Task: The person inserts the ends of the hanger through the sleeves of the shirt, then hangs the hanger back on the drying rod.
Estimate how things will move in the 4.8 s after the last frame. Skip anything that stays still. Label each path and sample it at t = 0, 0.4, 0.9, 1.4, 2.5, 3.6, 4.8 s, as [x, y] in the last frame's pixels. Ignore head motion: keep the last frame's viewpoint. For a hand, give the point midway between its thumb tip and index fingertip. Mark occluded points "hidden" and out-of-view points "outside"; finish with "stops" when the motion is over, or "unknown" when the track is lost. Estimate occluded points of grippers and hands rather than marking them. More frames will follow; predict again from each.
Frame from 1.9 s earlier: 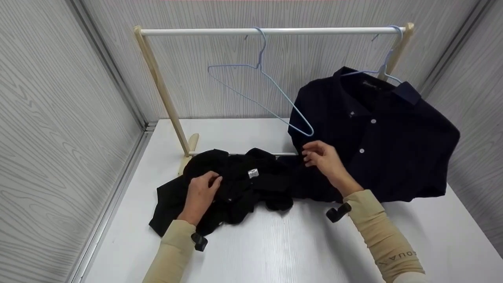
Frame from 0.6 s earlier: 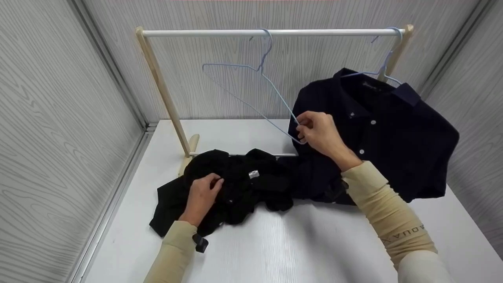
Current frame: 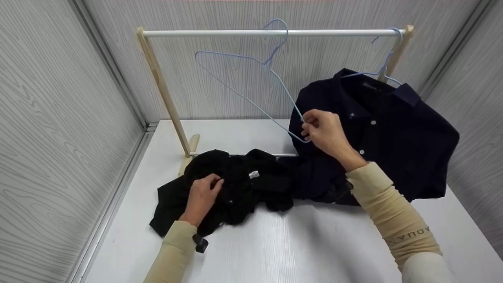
light blue wire hanger: [266, 69] [270, 70] [273, 95] [283, 120] [286, 142] [253, 160] [237, 157]
left hand: [220, 176] [219, 177] [219, 176] [217, 170] [216, 157] [243, 152] [240, 147]
right hand: [299, 120] [305, 123] [318, 133] [332, 140] [338, 149] [308, 162] [301, 163]

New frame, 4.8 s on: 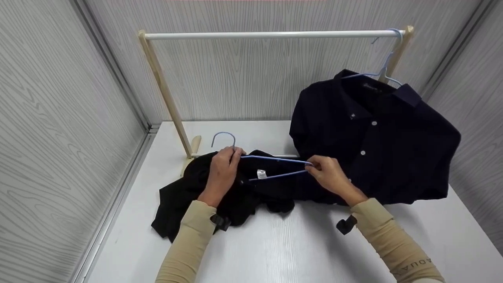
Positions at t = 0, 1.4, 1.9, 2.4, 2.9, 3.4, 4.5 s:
light blue wire hanger: [238, 158] [231, 153] [229, 153] [234, 156] [244, 158] [258, 162] [262, 153]
black button-up shirt: [232, 193] [232, 191] [233, 190] [236, 189] [237, 191] [238, 194] [243, 192]
left hand: [241, 148] [233, 144] [229, 143] [232, 145] [243, 150] [257, 152] [244, 142]
right hand: [301, 164] [293, 166] [300, 155] [305, 152] [301, 155] [279, 156] [277, 156]

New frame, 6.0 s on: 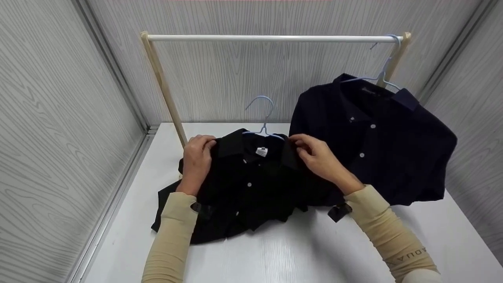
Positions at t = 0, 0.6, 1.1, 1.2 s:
light blue wire hanger: [263, 134] [269, 123] [276, 106] [277, 103]
black button-up shirt: [246, 187] [251, 181] [257, 169] [259, 167]
left hand: [213, 136] [218, 126] [221, 104] [222, 98]
right hand: [290, 141] [300, 133] [307, 119] [308, 117]

